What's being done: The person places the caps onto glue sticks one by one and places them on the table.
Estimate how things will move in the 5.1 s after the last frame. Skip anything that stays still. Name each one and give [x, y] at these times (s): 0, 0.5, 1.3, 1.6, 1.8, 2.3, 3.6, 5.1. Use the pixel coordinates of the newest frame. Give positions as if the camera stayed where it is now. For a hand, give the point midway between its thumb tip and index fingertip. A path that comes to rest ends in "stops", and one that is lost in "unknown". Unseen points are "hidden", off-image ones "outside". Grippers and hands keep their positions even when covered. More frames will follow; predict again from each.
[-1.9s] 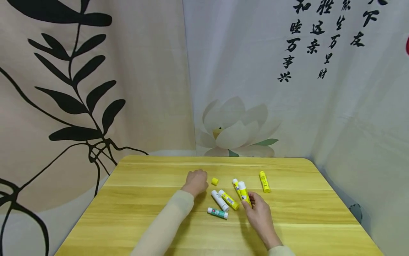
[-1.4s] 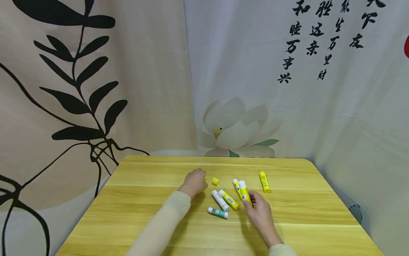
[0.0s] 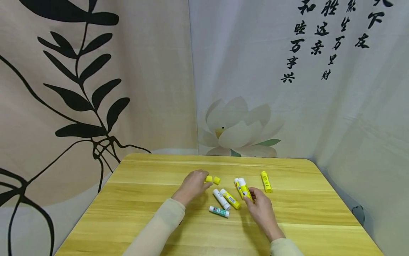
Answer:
thick yellow glue stick: [245, 191] [243, 189] [241, 192] [240, 192] [239, 193] [237, 194] [234, 196] [232, 199]
yellow glue stick cap: [209, 178] [210, 177] [215, 181] [216, 182] [218, 184] [221, 187] [223, 192] [224, 195]
left hand: [207, 180] [209, 179] [213, 181] [214, 182] [216, 184] [218, 187] [220, 194] [221, 197]
right hand: [243, 193] [242, 192] [240, 194] [239, 195] [239, 195] [237, 196] [235, 199] [232, 200]

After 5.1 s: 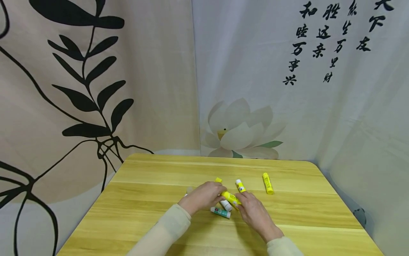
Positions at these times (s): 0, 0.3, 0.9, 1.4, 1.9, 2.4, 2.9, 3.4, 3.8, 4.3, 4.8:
thick yellow glue stick: [233, 199] [232, 200] [232, 201] [234, 201] [238, 198] [242, 196] [253, 192] [269, 186] [277, 183] stops
yellow glue stick cap: [226, 195] [225, 194] [225, 194] [226, 194] [231, 192] [235, 190] [248, 185] [265, 178] [274, 175] stops
left hand: [223, 197] [222, 197] [219, 197] [213, 197] [207, 197] [202, 199] [199, 200] stops
right hand: [233, 200] [232, 201] [232, 203] [235, 202] [238, 200] [242, 200] [254, 195] [269, 189] [277, 188] stops

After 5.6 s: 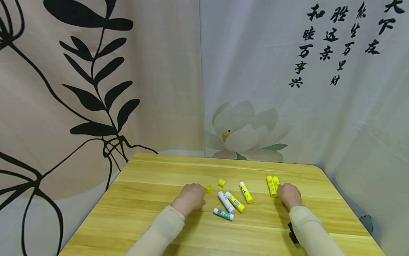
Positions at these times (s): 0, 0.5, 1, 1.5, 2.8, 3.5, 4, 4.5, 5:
right hand: [278, 190] [279, 191] [280, 189] [280, 187] [261, 182] [252, 186] [247, 191] [245, 195] [245, 196]

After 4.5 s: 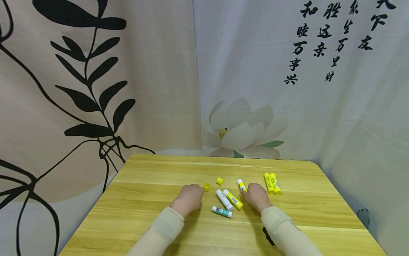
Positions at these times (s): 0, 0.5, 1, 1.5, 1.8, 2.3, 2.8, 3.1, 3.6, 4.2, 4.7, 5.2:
left hand: [197, 200] [196, 199] [192, 197] [189, 196] [189, 194] [194, 194] [195, 191] [196, 190] [197, 187] [204, 185] [212, 183] [217, 183]

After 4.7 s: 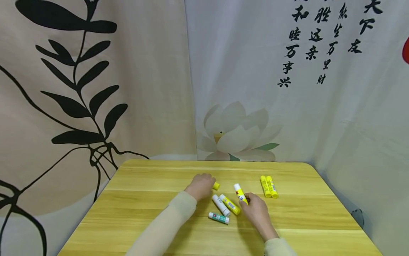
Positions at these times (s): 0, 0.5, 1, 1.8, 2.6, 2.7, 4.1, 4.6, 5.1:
left hand: [208, 187] [213, 188] [218, 187] [217, 188] [212, 185] [211, 184] [204, 184] stops

